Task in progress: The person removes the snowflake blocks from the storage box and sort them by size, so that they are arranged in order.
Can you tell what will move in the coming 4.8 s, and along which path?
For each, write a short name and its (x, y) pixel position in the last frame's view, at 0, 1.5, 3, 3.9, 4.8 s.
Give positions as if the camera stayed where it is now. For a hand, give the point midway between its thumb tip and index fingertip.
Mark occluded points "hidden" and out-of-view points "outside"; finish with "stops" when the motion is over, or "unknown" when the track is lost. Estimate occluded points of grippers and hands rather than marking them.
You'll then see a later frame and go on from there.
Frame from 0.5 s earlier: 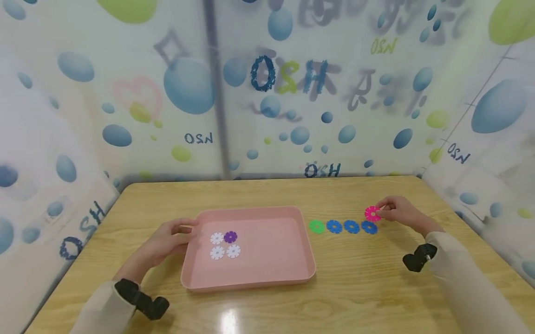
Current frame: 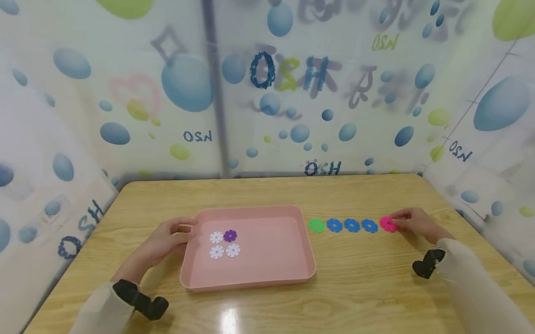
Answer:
right hand: (386, 220) (311, 196) (229, 246) (226, 250) (234, 247)

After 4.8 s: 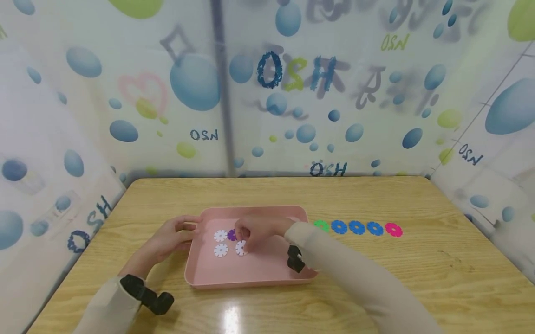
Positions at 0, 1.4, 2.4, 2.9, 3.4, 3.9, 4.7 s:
small white snowflake block: (241, 248) (329, 208) (398, 220) (408, 224) (411, 229) (410, 230) hidden
right hand: (238, 246) (326, 206) (395, 219) (406, 223) (409, 227) (408, 227) (359, 208)

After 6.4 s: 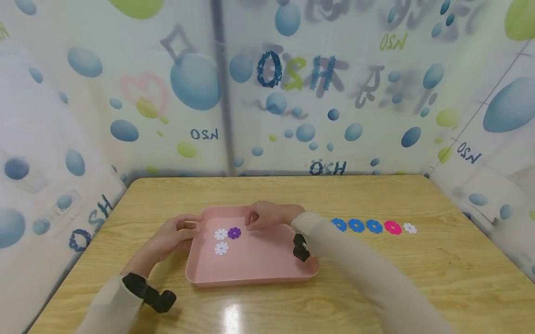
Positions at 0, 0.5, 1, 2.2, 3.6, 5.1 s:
small purple snowflake block: (234, 233) (234, 233) (233, 232) (241, 227) (316, 202) (420, 222)
right hand: (242, 228) (228, 230) (229, 232) (235, 225) (313, 200) (418, 220)

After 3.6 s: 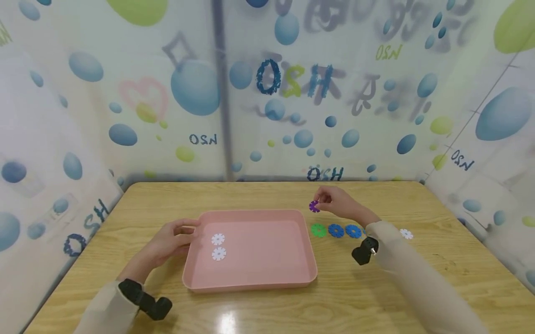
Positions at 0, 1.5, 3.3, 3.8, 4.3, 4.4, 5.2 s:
small purple snowflake block: (314, 206) (416, 227) (422, 235) stops
right hand: (311, 205) (414, 225) unknown

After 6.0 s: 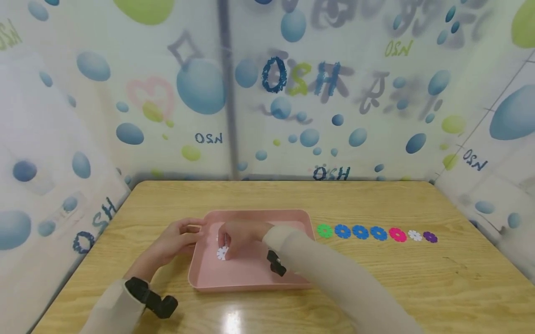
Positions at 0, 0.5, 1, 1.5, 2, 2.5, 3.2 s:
small white snowflake block: (222, 252) (224, 251) (224, 252) (227, 252) (242, 232) (277, 214) (347, 203)
right hand: (219, 252) (221, 252) (222, 250) (224, 248) (238, 229) (274, 212) (345, 202)

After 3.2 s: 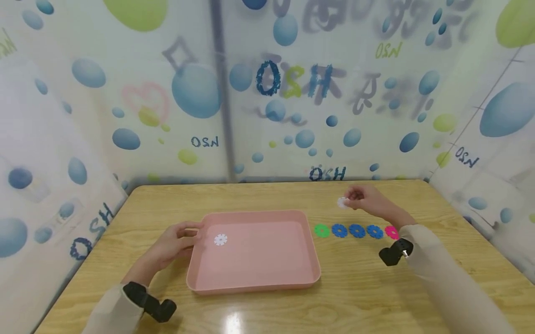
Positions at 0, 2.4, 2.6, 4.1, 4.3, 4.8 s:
small white snowflake block: (343, 202) hidden (439, 234) stops

